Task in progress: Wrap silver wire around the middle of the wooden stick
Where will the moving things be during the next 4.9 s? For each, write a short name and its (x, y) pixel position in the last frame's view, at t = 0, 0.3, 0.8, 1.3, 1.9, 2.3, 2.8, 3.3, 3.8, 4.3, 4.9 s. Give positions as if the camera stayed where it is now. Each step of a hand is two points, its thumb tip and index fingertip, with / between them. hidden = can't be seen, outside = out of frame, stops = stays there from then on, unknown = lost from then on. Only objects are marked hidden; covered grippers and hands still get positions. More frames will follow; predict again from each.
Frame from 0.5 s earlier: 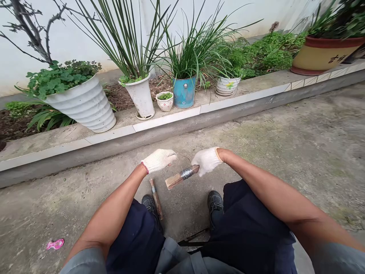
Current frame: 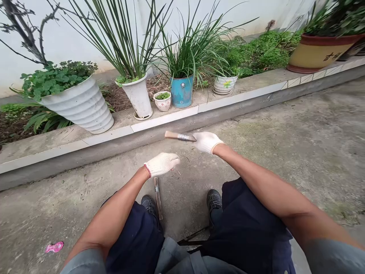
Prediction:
wooden stick with thick silver wire coil: (182, 137) (185, 176) (181, 135) (183, 183) (189, 150) (183, 181) (186, 137) (184, 192) (187, 145) (182, 156) (189, 177)
thin silver wire: (184, 137) (186, 175) (183, 135) (185, 181) (187, 150) (185, 179) (187, 137) (185, 190) (187, 145) (184, 156) (191, 176)
left hand: (179, 160)/(175, 168) (178, 158)/(174, 165) (181, 159)/(177, 168) (181, 160)/(178, 167) (183, 161)/(177, 169) (181, 164)/(175, 170) (185, 167)/(177, 174) (177, 159)/(172, 167) (182, 163)/(176, 171) (182, 163)/(177, 171) (178, 161)/(175, 167)
right hand: (193, 148)/(194, 146) (203, 175)/(202, 173) (191, 146)/(193, 145) (200, 183)/(200, 179) (201, 156)/(199, 153) (202, 184)/(203, 179) (198, 145)/(198, 143) (202, 189)/(201, 184) (200, 153)/(199, 150) (195, 165)/(197, 164) (207, 175)/(206, 172)

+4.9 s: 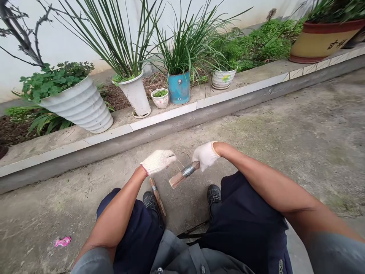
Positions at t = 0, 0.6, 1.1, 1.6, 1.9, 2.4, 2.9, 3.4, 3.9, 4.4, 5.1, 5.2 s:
wooden stick with thick silver wire coil: (186, 173) (186, 148) (180, 148) (190, 178) (178, 148) (189, 175) (185, 144) (179, 160) (186, 153) (174, 139) (171, 159) (173, 146)
thin silver wire: (188, 171) (186, 148) (181, 148) (191, 176) (179, 148) (191, 174) (185, 144) (180, 160) (186, 153) (176, 140) (173, 158) (174, 146)
left hand: (175, 157)/(173, 164) (177, 162)/(176, 168) (177, 164)/(175, 171) (174, 163)/(173, 167) (176, 162)/(174, 168) (175, 161)/(174, 167) (177, 163)/(176, 169) (177, 163)/(175, 167) (176, 161)/(175, 167) (176, 162)/(173, 169) (175, 170)/(173, 181) (174, 172)/(174, 180)
right hand: (204, 170)/(203, 167) (200, 152)/(200, 150) (191, 161)/(194, 159) (206, 174)/(203, 172) (190, 157)/(191, 157) (208, 172)/(206, 171) (199, 150)/(197, 148) (194, 167)/(195, 164) (201, 156)/(199, 154) (186, 152)/(187, 151) (187, 169)/(187, 165) (186, 159)/(186, 156)

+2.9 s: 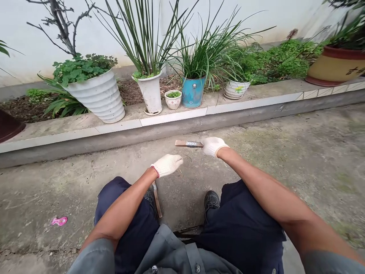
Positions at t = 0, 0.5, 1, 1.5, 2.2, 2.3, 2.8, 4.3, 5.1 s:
wooden stick with thick silver wire coil: (192, 144) (185, 157) (191, 153) (183, 137) (178, 155) (180, 143) (177, 190) (186, 196) (178, 176)
thin silver wire: (192, 144) (186, 158) (192, 153) (184, 139) (180, 155) (182, 144) (180, 189) (189, 194) (180, 176)
left hand: (182, 161)/(180, 166) (182, 160)/(180, 164) (181, 158)/(179, 164) (181, 159)/(178, 166) (180, 166)/(176, 177) (178, 169)/(177, 176) unknown
right hand: (204, 152)/(203, 150) (198, 166)/(199, 163) (206, 158)/(204, 155) (192, 151)/(193, 150) (191, 166)/(191, 163) (191, 158)/(191, 155) (194, 197)/(190, 192) (202, 196)/(201, 192) (192, 187)/(192, 184)

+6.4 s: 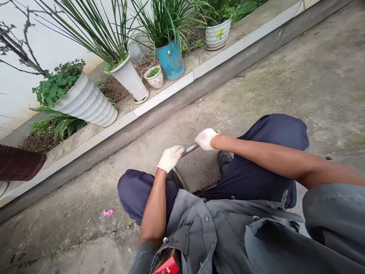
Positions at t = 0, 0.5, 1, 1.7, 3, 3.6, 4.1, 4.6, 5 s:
wooden stick with thick silver wire coil: (191, 148) (178, 132) (196, 166) (180, 132) (188, 173) (192, 143) (166, 137) (194, 145) (176, 155)
thin silver wire: (191, 148) (180, 132) (197, 165) (180, 133) (190, 170) (191, 144) (168, 136) (194, 146) (178, 153)
left hand: (183, 150)/(186, 153) (184, 149)/(185, 157) (178, 150)/(181, 154) (176, 149)/(180, 149) (182, 151)/(183, 158) (175, 149)/(178, 153) (179, 149)/(181, 157) (175, 149)/(179, 153) (180, 151)/(179, 158)
right hand: (205, 147)/(203, 146) (187, 147)/(193, 146) (209, 155)/(207, 154) (193, 132)/(191, 130) (200, 165)/(200, 160) (203, 137)/(202, 138) (181, 144)/(183, 142) (206, 138)/(204, 138) (195, 158)/(191, 154)

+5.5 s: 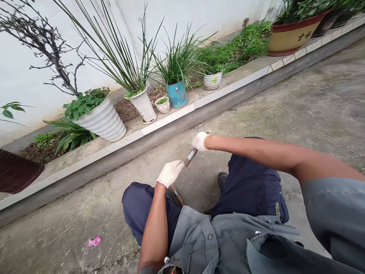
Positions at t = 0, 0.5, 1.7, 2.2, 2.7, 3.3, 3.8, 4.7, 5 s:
wooden stick with thick silver wire coil: (192, 155) (172, 137) (187, 149) (180, 126) (187, 135) (180, 138) (193, 160) (189, 160) (183, 135)
thin silver wire: (192, 155) (173, 137) (186, 148) (182, 127) (187, 134) (182, 138) (194, 157) (191, 159) (185, 135)
left hand: (183, 165)/(184, 169) (179, 150)/(180, 156) (179, 147)/(178, 153) (182, 141)/(182, 149) (181, 144)/(181, 151) (187, 150)/(185, 158) (181, 149)/(180, 155) (186, 154)/(186, 160) (185, 155)/(186, 161)
right hand: (203, 151)/(201, 150) (183, 142)/(185, 140) (199, 145)/(197, 146) (186, 135)/(187, 135) (200, 135)/(198, 134) (189, 144)/(192, 142) (206, 153)/(204, 154) (200, 160)/(200, 159) (192, 140)/(194, 139)

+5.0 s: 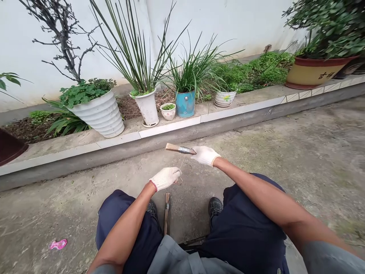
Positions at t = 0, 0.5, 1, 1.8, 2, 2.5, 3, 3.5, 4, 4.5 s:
wooden stick with thick silver wire coil: (182, 149) (187, 180) (189, 163) (189, 161) (187, 184) (185, 156) (186, 185) (187, 163) (183, 176) (189, 165)
thin silver wire: (184, 150) (190, 178) (189, 163) (189, 161) (188, 183) (186, 157) (188, 183) (188, 163) (185, 175) (189, 165)
right hand: (191, 156)/(193, 156) (200, 183)/(201, 179) (205, 163)/(202, 162) (205, 163)/(201, 162) (203, 181)/(201, 181) (200, 160)/(198, 159) (201, 189)/(201, 185) (205, 167)/(200, 164) (196, 183)/(198, 180) (203, 170)/(201, 166)

